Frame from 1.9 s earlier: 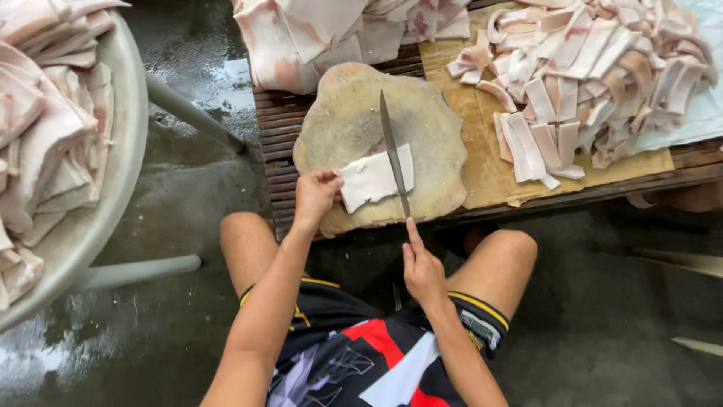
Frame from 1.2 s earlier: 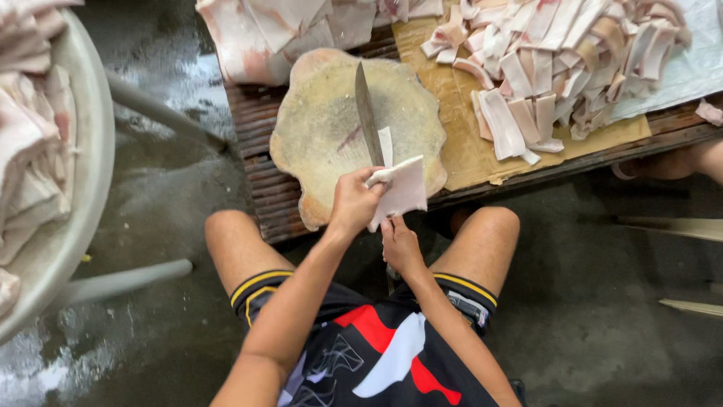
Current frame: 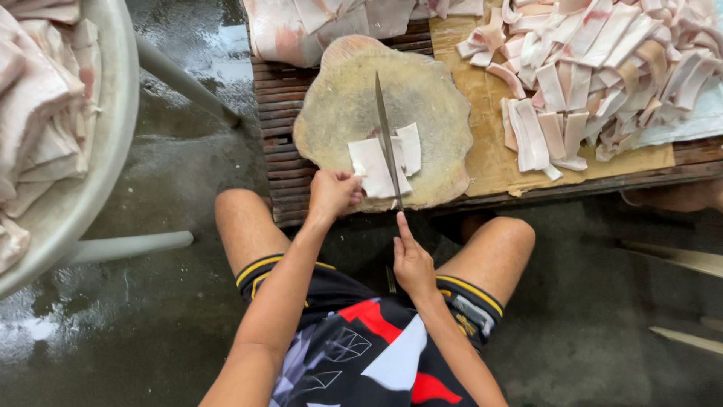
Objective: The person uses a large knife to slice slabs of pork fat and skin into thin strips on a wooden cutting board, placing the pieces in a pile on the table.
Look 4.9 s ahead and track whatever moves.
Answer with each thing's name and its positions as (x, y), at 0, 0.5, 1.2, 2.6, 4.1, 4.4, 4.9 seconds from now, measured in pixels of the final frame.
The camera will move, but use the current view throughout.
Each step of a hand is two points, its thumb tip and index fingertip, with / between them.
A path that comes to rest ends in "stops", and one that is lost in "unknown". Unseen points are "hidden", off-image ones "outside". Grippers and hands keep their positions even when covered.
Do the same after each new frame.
large knife: (389, 153) (428, 100) (378, 167) (452, 137) (495, 89) (496, 122) (437, 161)
white pork skin piece: (376, 167) (371, 165) (358, 170) (398, 126) hidden hidden hidden
pink-streaked pork fat slab: hidden hidden hidden hidden outside (386, 88) (379, 163)
left hand: (360, 179)/(359, 185) (356, 180)/(360, 186) (367, 169)/(357, 172) (402, 143)/(389, 110) outside (363, 96)/(361, 98) (383, 137)/(371, 91)
right hand: (399, 238)/(406, 209) (427, 247)/(445, 214) (388, 231)/(393, 204) (444, 211)/(457, 186) (475, 174)/(496, 145) (476, 208)/(496, 178) (432, 230)/(446, 204)

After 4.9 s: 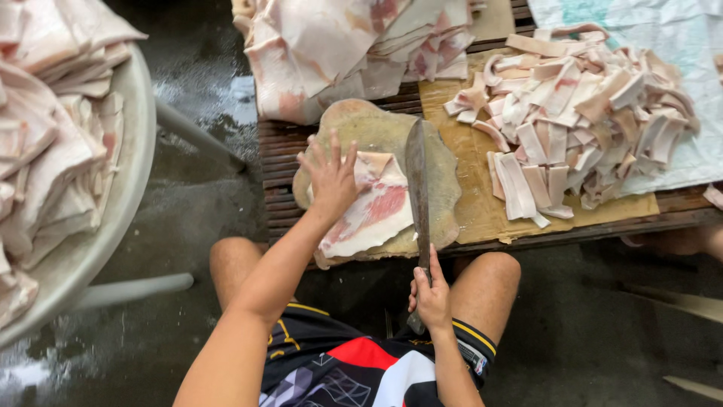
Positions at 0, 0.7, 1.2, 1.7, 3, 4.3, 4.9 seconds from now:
large knife: (420, 203) (429, 208) (447, 207) (411, 177) (375, 213) (421, 160) (408, 198)
pink-streaked pork fat slab: (364, 206) (364, 206) (398, 197) (364, 191) (364, 202) (353, 231) (352, 217)
left hand: (368, 181)/(355, 139) (387, 158)/(387, 157) (408, 174)/(409, 180) (318, 151)/(327, 170) (339, 173)/(338, 151) (327, 231)/(327, 227) (336, 203)/(329, 201)
right hand: (417, 271)/(430, 245) (425, 269)/(438, 242) (436, 271)/(452, 245) (413, 275)/(425, 245) (397, 297)/(400, 265) (414, 299)/(434, 278) (423, 266)/(430, 241)

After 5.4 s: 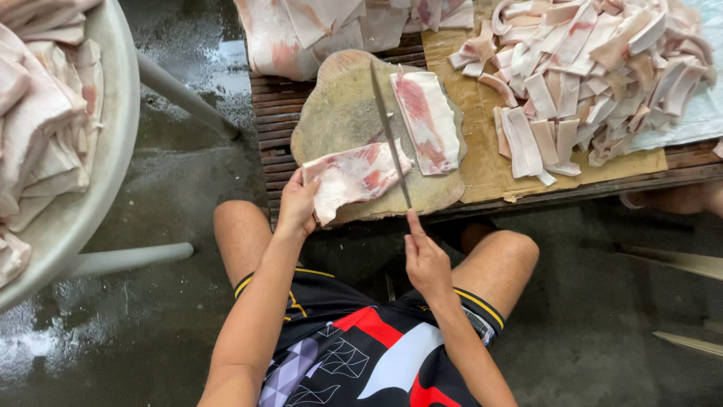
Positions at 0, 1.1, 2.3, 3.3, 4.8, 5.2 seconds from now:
large knife: (394, 149) (425, 136) (425, 131) (385, 168) (380, 140) (371, 151)
left hand: (319, 176)/(321, 164) (322, 180)/(324, 167) (326, 171)/(329, 161) (330, 177)/(330, 169) (331, 164)/(330, 159) (331, 165)/(329, 161)
right hand: (407, 238)/(412, 210) (426, 236)/(436, 207) (420, 221)/(432, 193) (396, 241)/(399, 215) (403, 242)/(411, 207) (385, 254)/(385, 237)

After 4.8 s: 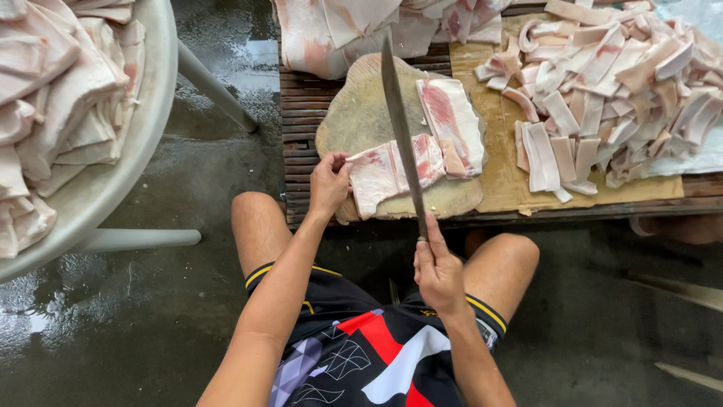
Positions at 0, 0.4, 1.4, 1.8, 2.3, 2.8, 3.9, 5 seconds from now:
large knife: (404, 141) (396, 151) (362, 166) (374, 166) (409, 192) (408, 183) (417, 190) (482, 184)
pink-streaked pork fat slab: (382, 174) (381, 174) (381, 166) (385, 161) (398, 159) (405, 160) (418, 168) (412, 143)
left hand: (350, 162)/(349, 157) (350, 163)/(348, 159) (321, 174)/(322, 168) (362, 174)/(348, 157) (383, 162)/(367, 140) (389, 163)/(378, 145) (395, 182)/(392, 177) (428, 159)/(422, 139)
right hand: (420, 244)/(430, 210) (402, 253)/(405, 237) (382, 250)/(383, 221) (390, 238)/(394, 210) (432, 281)/(436, 249) (424, 267)/(428, 233) (425, 267)/(435, 235) (454, 250)/(468, 226)

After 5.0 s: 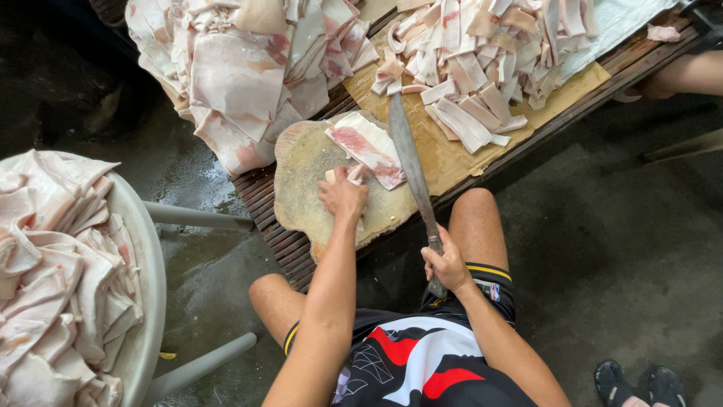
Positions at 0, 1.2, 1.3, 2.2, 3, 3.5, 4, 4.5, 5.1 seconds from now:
large knife: (416, 181) (462, 156) (460, 150) (341, 188) (338, 188) (350, 203) (340, 181) (324, 197) (317, 183)
pink-streaked pork fat slab: (348, 177) (479, 27) (502, 21) hidden hidden hidden hidden hidden hidden
rectangular pork fat piece: (368, 147) (368, 147) (368, 147) (346, 197) (341, 189) (308, 210) (336, 213) (330, 203) (329, 198)
left hand: (363, 185)/(351, 171) (427, 42)/(406, 18) (382, 99)/(359, 72) (323, 218)/(323, 218) (329, 208)/(321, 198) (312, 217)/(301, 211) (328, 218)/(322, 219) (318, 211)/(315, 207) (317, 211)/(310, 207)
right hand: (424, 250)/(428, 221) (443, 225)/(451, 195) (444, 219)/(450, 191) (379, 253)/(376, 223) (373, 257)/(369, 229) (384, 273)/(382, 244) (380, 243)/(376, 214) (366, 259)/(358, 231) (366, 252)/(352, 229)

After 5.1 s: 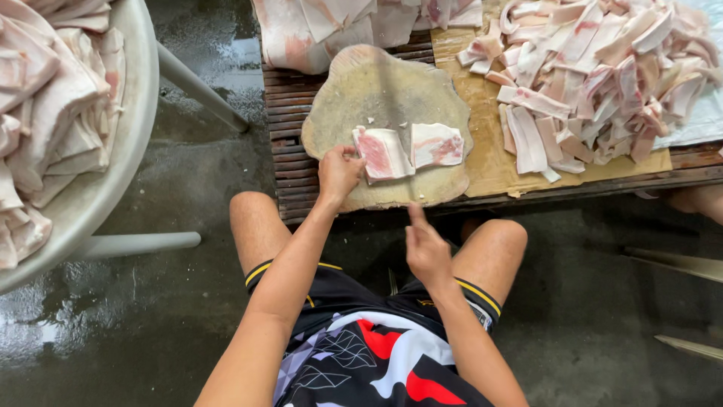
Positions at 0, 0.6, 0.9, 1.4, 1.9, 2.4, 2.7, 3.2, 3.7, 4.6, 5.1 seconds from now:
large knife: (398, 136) (434, 108) (375, 153) (386, 158) (382, 140) (383, 151) (426, 138) (507, 149) (375, 170) (412, 113) (389, 148)
rectangular pork fat piece: (382, 154) (373, 155) (373, 155) (381, 160) (382, 188) (371, 168) (385, 146) (403, 136) stops
small square pork fat piece: (437, 146) (437, 146) (437, 146) (437, 146) (437, 146) (437, 146) (437, 146) (456, 141) (347, 173) (372, 171) (366, 162)
left hand: (364, 161)/(356, 153) (351, 161)/(348, 153) (347, 165)/(348, 160) (379, 152)/(377, 151) (377, 181)/(377, 183) (358, 159)/(357, 158) (380, 144)/(368, 128) (450, 151)/(440, 135) (349, 174)/(353, 159) (348, 160)/(346, 156) (349, 157)/(346, 154)
right hand: (408, 226)/(411, 199) (430, 247)/(453, 212) (387, 232)/(391, 205) (397, 238)/(402, 209) (385, 212)/(394, 184) (390, 237)/(398, 209) (417, 231)/(433, 203) (462, 226)/(488, 205) (401, 244)/(407, 217) (416, 246)/(433, 210) (404, 239)/(410, 212)

